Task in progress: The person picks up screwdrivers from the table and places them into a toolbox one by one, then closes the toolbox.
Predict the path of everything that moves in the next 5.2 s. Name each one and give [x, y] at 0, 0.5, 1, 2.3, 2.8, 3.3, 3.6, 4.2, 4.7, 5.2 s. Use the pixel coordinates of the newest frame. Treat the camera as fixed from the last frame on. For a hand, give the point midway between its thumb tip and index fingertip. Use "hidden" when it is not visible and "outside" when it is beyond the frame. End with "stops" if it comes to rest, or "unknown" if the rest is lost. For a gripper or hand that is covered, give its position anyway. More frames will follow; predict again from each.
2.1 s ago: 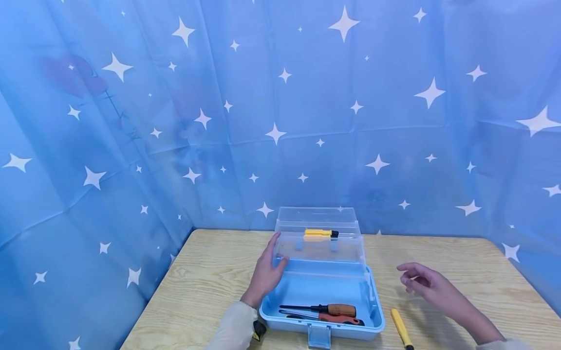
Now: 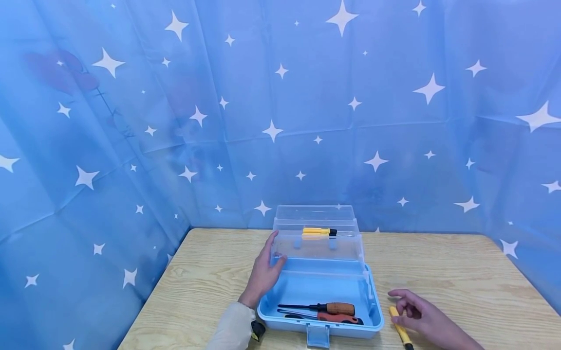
yellow-handled screwdriver: [403, 333] [404, 335] [405, 333] [409, 324] [411, 319] [413, 316] [413, 313] [413, 306] [415, 301] [416, 294]
right hand: [398, 306] [396, 307] [397, 304] [405, 297] [408, 292] [412, 287] [412, 285] [408, 278] [406, 273] [404, 268]

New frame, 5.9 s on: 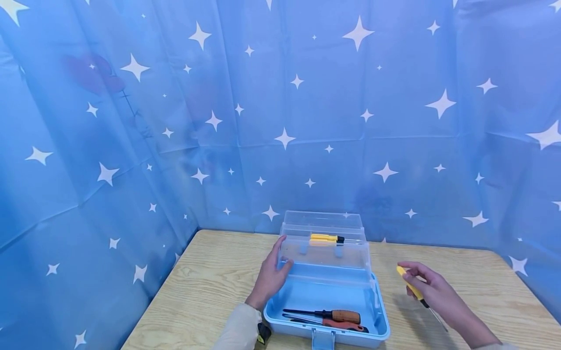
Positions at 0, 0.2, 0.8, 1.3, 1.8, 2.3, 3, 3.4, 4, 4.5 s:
yellow-handled screwdriver: [419, 297] [417, 292] [407, 278] [402, 269] [395, 261] [385, 252] [374, 237] [367, 230] [352, 222] [340, 219]
right hand: [406, 268] [404, 264] [396, 251] [392, 245] [386, 239] [377, 233] [367, 222] [362, 217] [347, 214] [337, 214]

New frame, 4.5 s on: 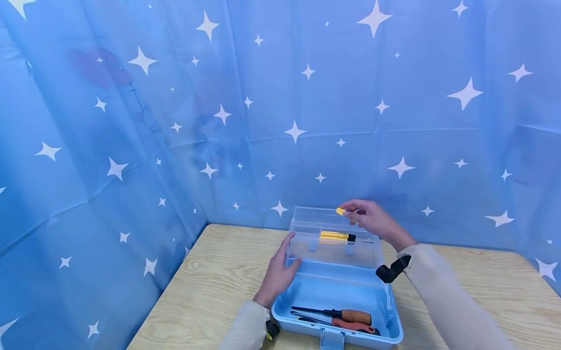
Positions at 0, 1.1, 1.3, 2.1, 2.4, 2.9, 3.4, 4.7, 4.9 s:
yellow-handled screwdriver: [352, 218] [336, 217] [336, 217] [335, 219] [336, 220] [336, 221] [337, 223] [338, 225] [340, 228]
right hand: [348, 212] [331, 213] [331, 215] [332, 218] [332, 218] [332, 220] stops

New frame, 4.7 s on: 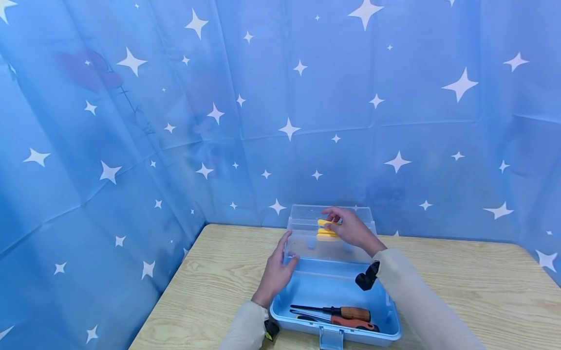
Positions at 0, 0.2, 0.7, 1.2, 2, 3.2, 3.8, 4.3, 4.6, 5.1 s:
left hand: [301, 242] [301, 242] [301, 243] [300, 241] [285, 225] [283, 218] [282, 214] [282, 210] [281, 208] [279, 205]
right hand: [330, 220] [330, 221] [333, 219] [355, 209] [390, 232] [381, 236] [382, 226] [386, 220] [388, 217] [393, 213]

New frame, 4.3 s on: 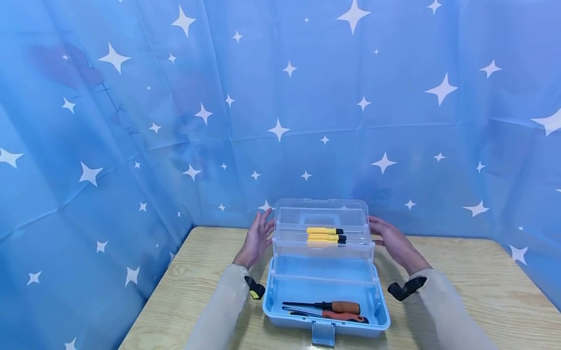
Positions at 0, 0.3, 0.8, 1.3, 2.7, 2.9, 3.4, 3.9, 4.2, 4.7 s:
left hand: [272, 211] [271, 209] [269, 206] [266, 206] [262, 220] [262, 224] [262, 235] [260, 245] [260, 249] [260, 256]
right hand: [374, 219] [375, 216] [380, 212] [383, 211] [395, 227] [397, 231] [402, 243] [405, 255] [405, 260] [404, 268]

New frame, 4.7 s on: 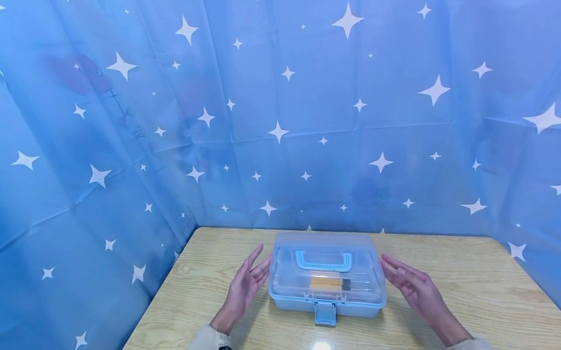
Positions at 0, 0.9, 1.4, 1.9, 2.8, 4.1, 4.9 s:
left hand: [261, 254] [262, 256] [281, 264] [302, 270] [324, 254] stops
right hand: [400, 264] [401, 265] [390, 263] [364, 270] [328, 293] [323, 326] [322, 325]

